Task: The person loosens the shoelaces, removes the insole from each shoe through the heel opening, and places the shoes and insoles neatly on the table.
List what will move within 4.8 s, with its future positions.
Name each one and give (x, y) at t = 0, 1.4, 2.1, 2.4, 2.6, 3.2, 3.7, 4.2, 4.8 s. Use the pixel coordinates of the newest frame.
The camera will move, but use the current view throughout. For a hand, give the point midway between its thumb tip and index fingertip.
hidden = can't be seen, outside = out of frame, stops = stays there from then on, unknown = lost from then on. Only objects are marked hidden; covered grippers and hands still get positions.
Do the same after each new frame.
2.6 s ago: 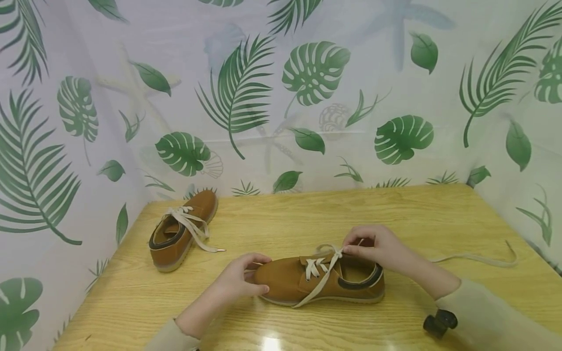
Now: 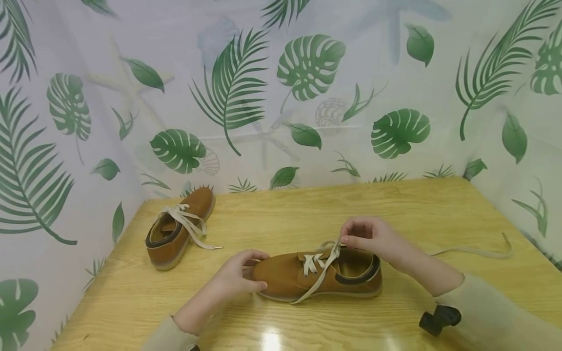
right hand: (345, 234) (338, 251) (342, 250) (341, 248) (341, 247) (339, 241) (339, 256) (339, 250) (345, 245)

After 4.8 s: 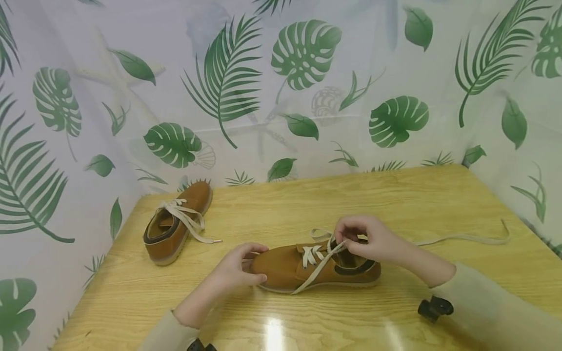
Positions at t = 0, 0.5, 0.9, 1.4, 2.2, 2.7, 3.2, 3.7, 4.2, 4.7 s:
right hand: (343, 237) (336, 246) (337, 245) (336, 242) (336, 244) (335, 240) (336, 231) (331, 241) (336, 231) (340, 226)

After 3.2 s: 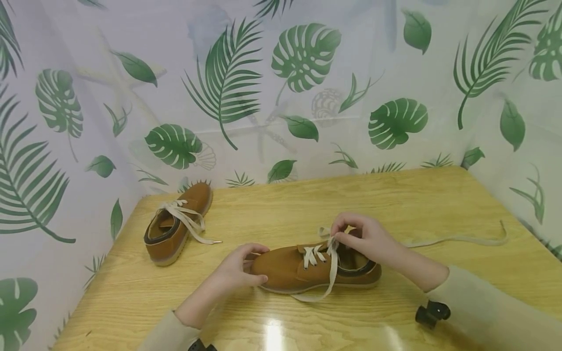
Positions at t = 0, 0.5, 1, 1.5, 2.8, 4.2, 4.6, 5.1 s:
cream shoelace: (333, 248) (332, 249) (332, 243) (333, 242) (338, 238) (342, 237) (342, 236) (347, 232)
right hand: (336, 232) (331, 242) (336, 232) (340, 227) (356, 214) (359, 208) (364, 203) (383, 189)

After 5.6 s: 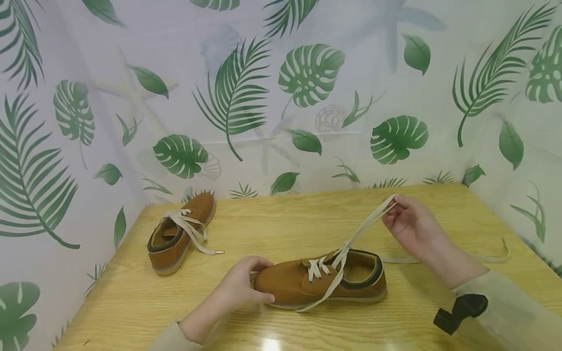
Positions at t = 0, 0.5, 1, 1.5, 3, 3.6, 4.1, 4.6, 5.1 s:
cream shoelace: (351, 242) (352, 241) (352, 239) (354, 239) (359, 239) (354, 238) (359, 236) (364, 229) (367, 223)
right hand: (392, 195) (392, 191) (388, 189) (392, 193) (400, 190) (388, 186) (403, 190) (407, 170) (416, 159)

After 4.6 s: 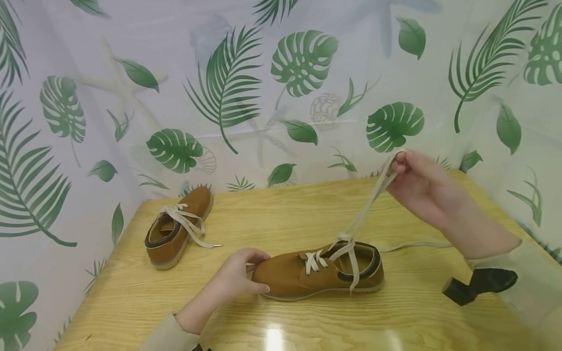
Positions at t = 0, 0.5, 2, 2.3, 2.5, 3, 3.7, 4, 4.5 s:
cream shoelace: (358, 220) (362, 213) (372, 219) (372, 225) (372, 229) (375, 228) (380, 234) (382, 236) (385, 244)
right hand: (400, 160) (411, 149) (422, 163) unknown

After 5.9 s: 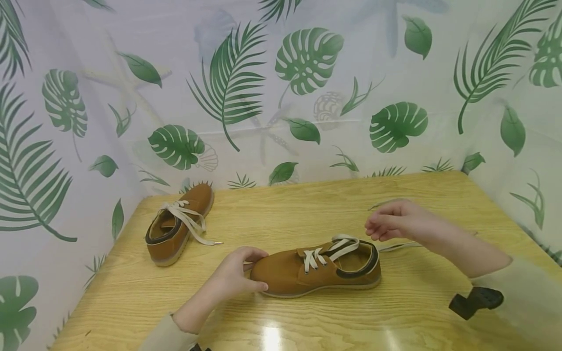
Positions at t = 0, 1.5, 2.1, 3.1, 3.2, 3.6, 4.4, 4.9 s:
cream shoelace: (385, 248) (385, 248) (340, 250) (337, 248) stops
right hand: (369, 220) (356, 256) (352, 258) (343, 255) (343, 254) (344, 255) stops

